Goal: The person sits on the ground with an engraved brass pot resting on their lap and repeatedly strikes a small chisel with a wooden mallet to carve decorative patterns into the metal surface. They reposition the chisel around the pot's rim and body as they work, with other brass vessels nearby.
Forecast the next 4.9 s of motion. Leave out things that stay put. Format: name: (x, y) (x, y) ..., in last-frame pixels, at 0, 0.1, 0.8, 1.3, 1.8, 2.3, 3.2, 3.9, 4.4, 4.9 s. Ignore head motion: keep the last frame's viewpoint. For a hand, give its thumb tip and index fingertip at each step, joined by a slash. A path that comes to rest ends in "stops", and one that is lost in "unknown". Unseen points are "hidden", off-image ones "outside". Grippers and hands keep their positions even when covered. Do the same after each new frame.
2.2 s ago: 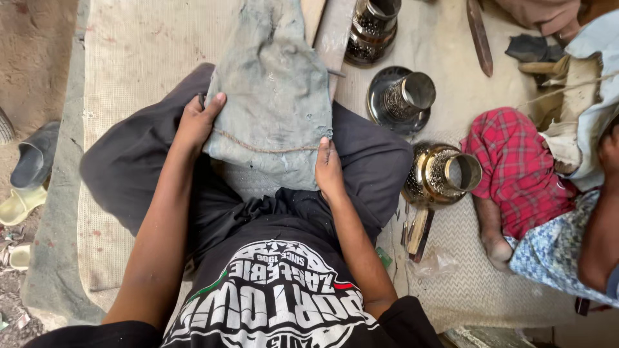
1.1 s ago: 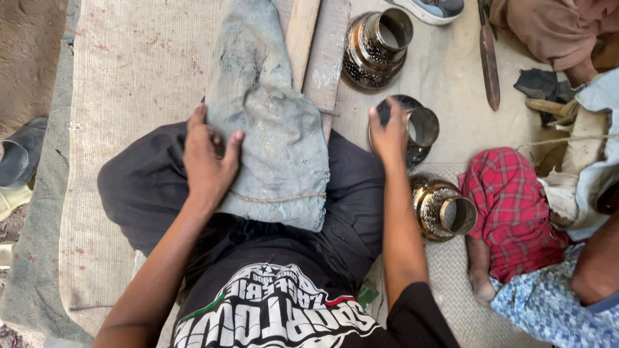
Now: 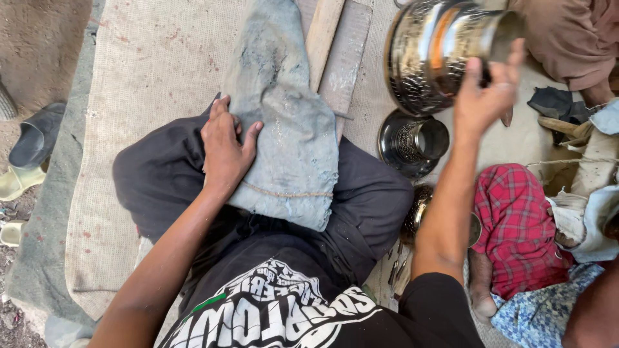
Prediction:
engraved brass pot with copper band: (447, 54) (478, 64) (292, 274) (281, 273) (275, 274) (275, 274) (268, 260) stops
wooden work stand padded with blue-grey cloth: (279, 121) (279, 121) (279, 121) (279, 121) (281, 129) (273, 132) (272, 135) (274, 134) (274, 131) (279, 136)
small chisel with red band: hidden hidden (234, 246) (231, 250) (226, 228) (189, 192) (233, 203) (218, 192) (207, 184) (192, 157)
left hand: (262, 124)/(237, 128) (260, 124)/(234, 129) (250, 232)/(238, 245) (247, 237)/(256, 242) (211, 197)/(232, 185) (209, 160)/(194, 173) (243, 184)/(238, 185) (267, 191)/(269, 184) (220, 158)/(216, 161) (212, 127)/(198, 141)
right hand: (473, 41)/(483, 60) (511, 75)/(510, 76) (324, 249)/(318, 246) (297, 240)/(304, 233) (331, 173)/(346, 155) (323, 141)/(304, 130) (317, 223)/(303, 214) (364, 112)/(348, 112) unknown

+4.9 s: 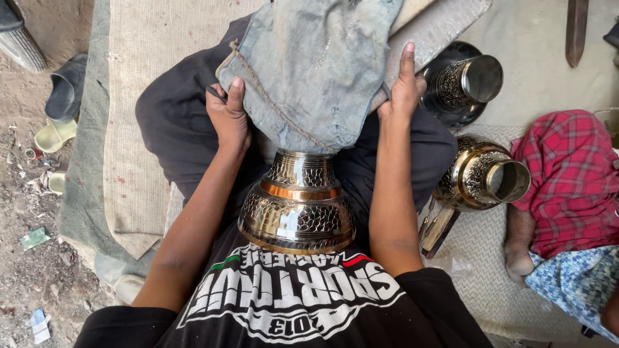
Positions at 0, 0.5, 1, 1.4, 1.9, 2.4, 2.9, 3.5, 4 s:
wooden work stand padded with blue-grey cloth: (309, 66) (297, 113) stops
small chisel with red band: (217, 95) (190, 139) (220, 173) (230, 172) (210, 154) (265, 135) (268, 141) (318, 152) (311, 140)
wooden mallet stick: hidden hidden hidden hidden hidden hidden (447, 206) (411, 191) (402, 156)
left hand: (236, 58)/(222, 77) (216, 116)/(193, 130) (234, 159)/(222, 170) (238, 161)/(235, 171) (225, 143)/(219, 146) (265, 137)/(270, 123) (269, 144)/(270, 124) (320, 165)/(321, 133) (317, 154)/(313, 121)
right hand: (421, 17)/(406, 26) (406, 111)/(444, 98) (410, 176)/(423, 162) (372, 191)/(373, 165) (406, 193)/(418, 180) (410, 205)/(416, 194) (445, 192)/(453, 192) (402, 185)/(403, 182) (368, 191)/(389, 170)

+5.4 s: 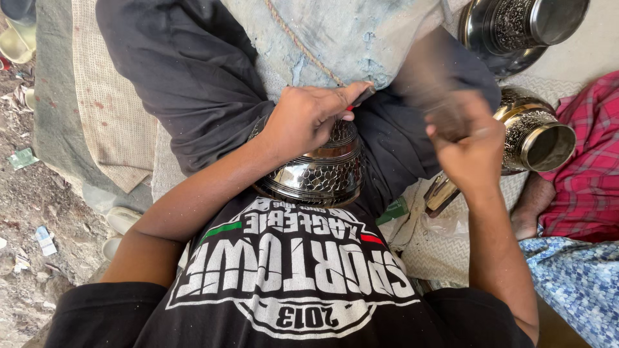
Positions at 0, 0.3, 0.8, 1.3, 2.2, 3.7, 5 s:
small chisel with red band: (358, 101) (356, 101) (357, 100) (351, 102) (344, 101) (336, 98) (322, 95)
wooden mallet stick: (437, 97) (437, 84) (445, 88) (421, 88) (472, 70) (460, 60) (432, 63)
left hand: (336, 115)/(365, 83) (336, 115)/(365, 81) (332, 114)/(360, 83) (328, 113)/(358, 84) (322, 110)/(353, 83) (316, 107)/(327, 104) (321, 106)/(327, 80)
right hand: (432, 127)/(452, 99) (432, 129)/(446, 101) (439, 129)/(455, 99) (443, 128)/(443, 96) (435, 128)/(444, 98) (427, 121)/(438, 86) (426, 103)/(434, 70)

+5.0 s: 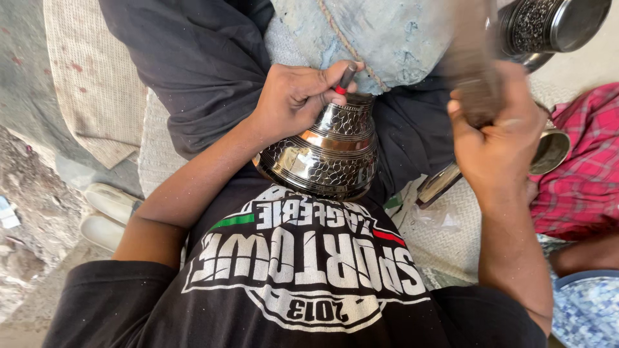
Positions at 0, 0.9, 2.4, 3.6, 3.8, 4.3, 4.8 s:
small chisel with red band: (343, 84) (333, 89) (329, 88) (329, 81) (348, 96) (355, 109) (359, 105)
wooden mallet stick: (474, 63) (419, 82) (432, 78) (476, 82) (448, 90) (477, 88) (422, 73)
left hand: (339, 95)/(351, 68) (333, 99)/(343, 66) (327, 94)/(337, 68) (334, 100)/(338, 56) (348, 113)/(359, 68) (336, 114)/(372, 86) (336, 110)/(367, 89)
right hand: (459, 104)/(476, 70) (460, 93)/(472, 58) (477, 92)/(470, 50) (421, 119)/(460, 103) (392, 134)/(427, 116) (429, 123)/(459, 102) (460, 117)/(461, 86)

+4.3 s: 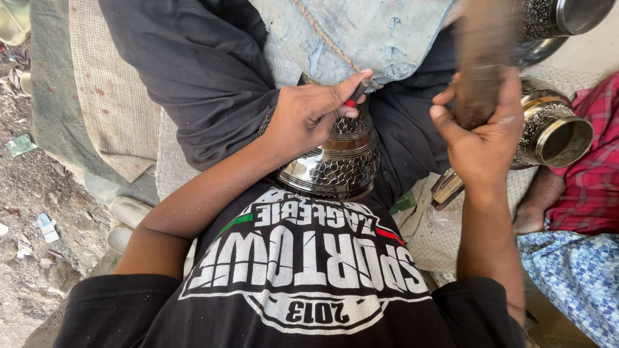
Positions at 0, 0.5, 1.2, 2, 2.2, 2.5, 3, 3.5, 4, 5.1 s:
wooden mallet stick: (480, 68) (419, 56) (471, 43) (465, 59) (446, 60) (424, 71) (407, 79) (412, 50) (423, 56) (469, 29)
left hand: (337, 106)/(368, 72) (337, 103)/(364, 76) (342, 100)/(368, 68) (343, 109)/(367, 77) (345, 109)/(365, 82) (348, 112)/(363, 91) (348, 107)/(367, 74) (348, 105)/(365, 78) (353, 113)/(364, 75) (348, 109)/(354, 97)
right hand: (433, 108)/(461, 84) (463, 98)/(460, 64) (446, 85)/(457, 63) (442, 93)/(455, 67) (447, 99)/(453, 68) (443, 101)/(457, 70) (442, 95)/(459, 68) (448, 85)/(450, 58) (480, 94)/(469, 61) (444, 87)/(446, 61)

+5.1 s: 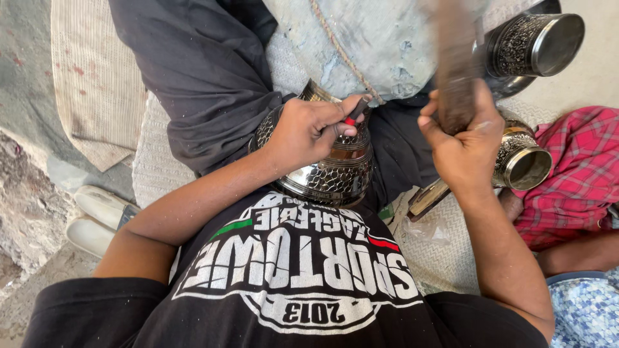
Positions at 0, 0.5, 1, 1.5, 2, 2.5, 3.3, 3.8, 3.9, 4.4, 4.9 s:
small chisel with red band: (354, 116) (355, 115) (355, 113) (352, 116) (345, 117) (347, 116) (338, 115) stops
wooden mallet stick: (456, 72) (486, 69) (411, 76) (401, 88) (456, 56) (476, 52) (480, 40) (379, 81) (436, 41) (385, 84) (403, 76)
left hand: (344, 127)/(350, 116) (339, 122)/(351, 117) (340, 122)/(351, 115) (345, 125)/(357, 104) (340, 128)/(346, 120) (335, 126)/(349, 117) (334, 125)/(345, 99) (340, 127)/(347, 99) (339, 126)/(348, 100) (332, 126)/(348, 106) (345, 138)/(367, 104)
right hand: (430, 117)/(434, 96) (431, 113)/(449, 83) (435, 110)/(448, 83) (449, 125)/(444, 104) (432, 109)/(441, 73) (435, 98)/(455, 55) (438, 83)/(449, 44) (440, 92)/(423, 67) (445, 88)/(435, 60) (442, 97)/(440, 71) (461, 117)/(454, 88)

